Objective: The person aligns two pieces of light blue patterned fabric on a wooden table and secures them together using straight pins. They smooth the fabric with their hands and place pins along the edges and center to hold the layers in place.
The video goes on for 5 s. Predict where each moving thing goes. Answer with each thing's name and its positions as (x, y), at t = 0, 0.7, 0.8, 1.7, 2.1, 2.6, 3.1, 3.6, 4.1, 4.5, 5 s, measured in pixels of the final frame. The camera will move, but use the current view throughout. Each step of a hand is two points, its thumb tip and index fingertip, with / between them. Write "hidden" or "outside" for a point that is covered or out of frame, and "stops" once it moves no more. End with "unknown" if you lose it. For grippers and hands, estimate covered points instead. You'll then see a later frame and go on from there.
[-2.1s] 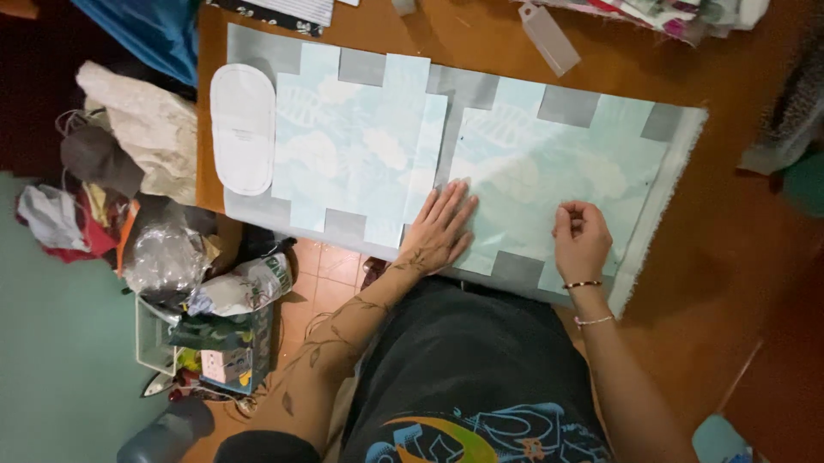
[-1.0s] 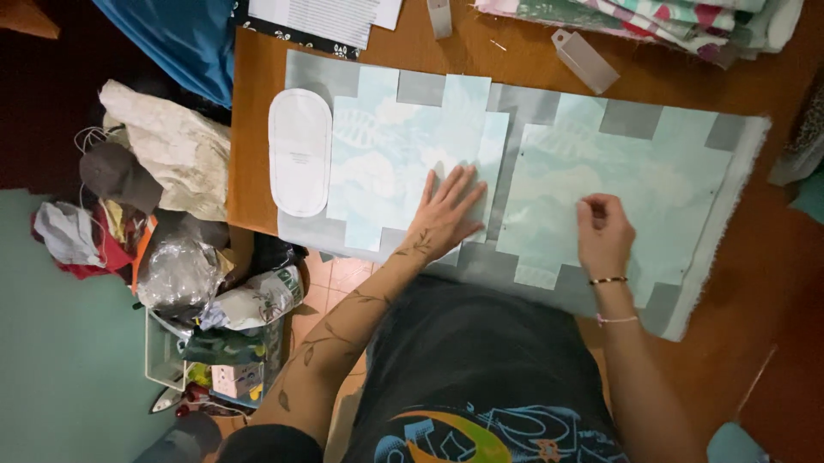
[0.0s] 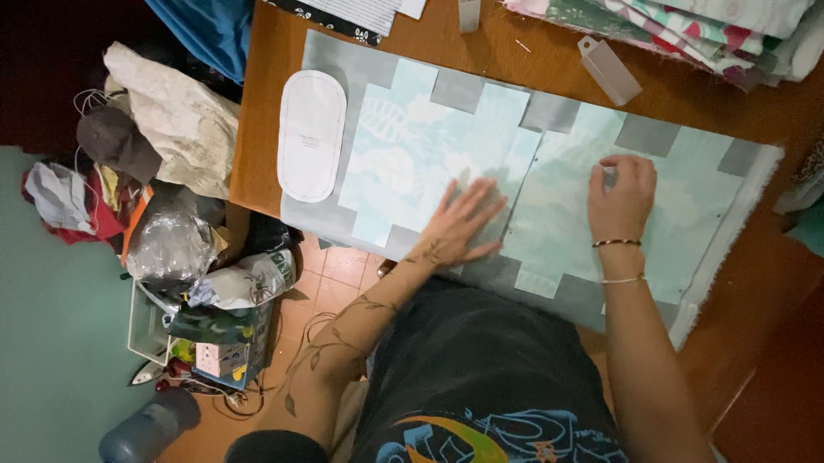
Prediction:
left hand: (505, 245)/(510, 196) (310, 50)/(307, 59) (312, 52)/(307, 61) (498, 191)/(508, 145) (509, 196)/(523, 145) (509, 196)/(524, 144) (514, 195)/(527, 143) (514, 196)/(524, 140) (454, 199)/(451, 157) (401, 199)/(381, 158) (404, 203)/(381, 161)
right hand: (599, 167)/(606, 165) (529, 155)/(543, 128) (524, 155)/(547, 123) (499, 182)/(521, 144) (512, 171)/(526, 138) (515, 169)/(527, 136) (511, 163)/(528, 131) (511, 162)/(529, 130) (514, 162)/(531, 131) (514, 161)/(530, 134) (506, 187)/(521, 150)

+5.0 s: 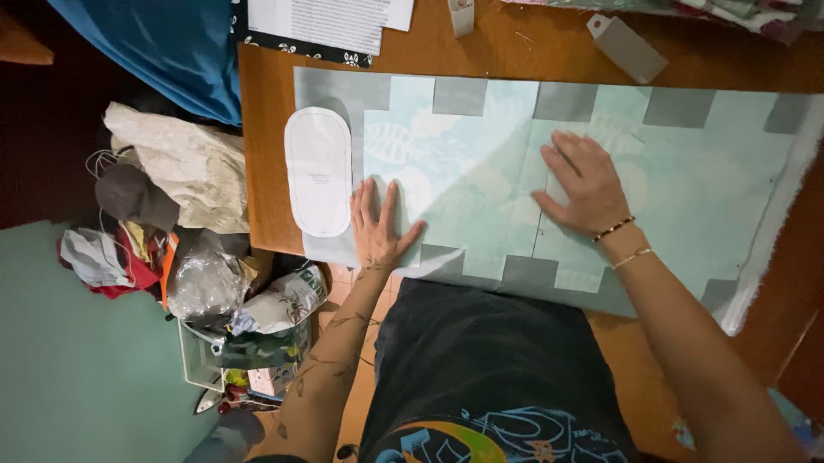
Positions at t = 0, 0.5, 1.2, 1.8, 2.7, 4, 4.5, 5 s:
left hand: (425, 223)/(395, 185) (420, 224)/(396, 186) (385, 199)/(358, 186) (373, 196)/(355, 187) (513, 179)/(535, 148) (530, 199)/(534, 127) (532, 197)/(536, 125) (532, 204)/(536, 127)
right hand: (531, 191)/(541, 150) (522, 228)/(526, 171) (523, 227)/(525, 170) (521, 235)/(514, 179) (520, 237)/(520, 183) (511, 227)/(527, 151) stops

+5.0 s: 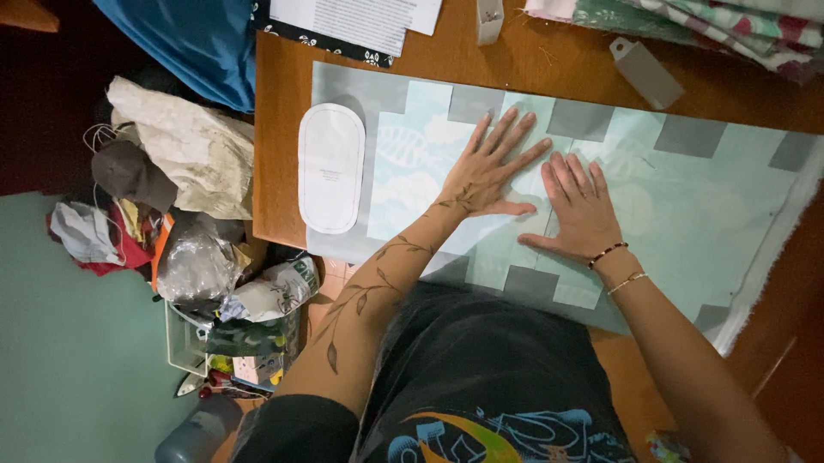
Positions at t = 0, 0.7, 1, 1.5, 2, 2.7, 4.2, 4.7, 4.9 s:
straight pin: (645, 161) (645, 161) (645, 161) (645, 161) (645, 161) (645, 161) (645, 161) (657, 168) (668, 169)
left hand: (540, 216)/(550, 141) (536, 226)/(551, 143) (534, 229)/(552, 145) (533, 234)/(553, 145) (509, 242)/(527, 195) (449, 210)/(445, 156) (565, 215)/(562, 172) (556, 234)/(564, 169) (554, 232)/(562, 167)
right hand: (517, 236)/(541, 164) (526, 237)/(547, 161) (525, 241)/(546, 162) (516, 252)/(547, 156) (518, 253)/(552, 150) (519, 256)/(554, 152) (650, 174)/(676, 159) (660, 172)/(661, 176) (675, 173)/(677, 171)

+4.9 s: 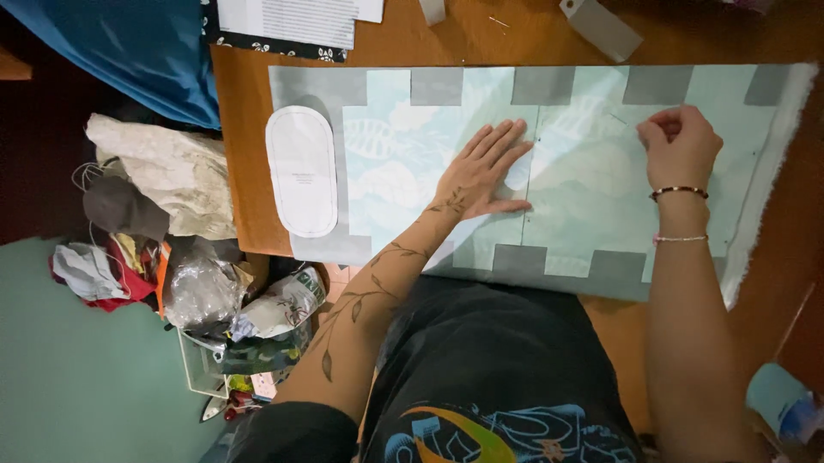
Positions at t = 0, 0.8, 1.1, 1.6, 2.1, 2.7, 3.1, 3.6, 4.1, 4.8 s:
straight pin: (640, 126) (543, 166) (528, 148) (524, 150) (526, 148) (527, 150) (520, 143) (517, 144) hidden hidden
left hand: (533, 206)/(531, 139) (521, 172)/(529, 132) (520, 175)/(520, 137) (521, 180)/(520, 139) (510, 180)/(522, 133) (510, 173)/(519, 132) (513, 172)/(518, 123) (513, 175)/(518, 126) (512, 174)/(508, 118) (516, 166)/(505, 106)
right hand: (648, 129)/(650, 126) (550, 146)/(555, 140) (530, 153)/(536, 150) (528, 155)/(532, 151) (530, 153)/(534, 151) (535, 152)/(538, 154) (536, 141)/(539, 142) (537, 147)/(539, 147) (527, 119)/(529, 118) (509, 95)/(507, 93)

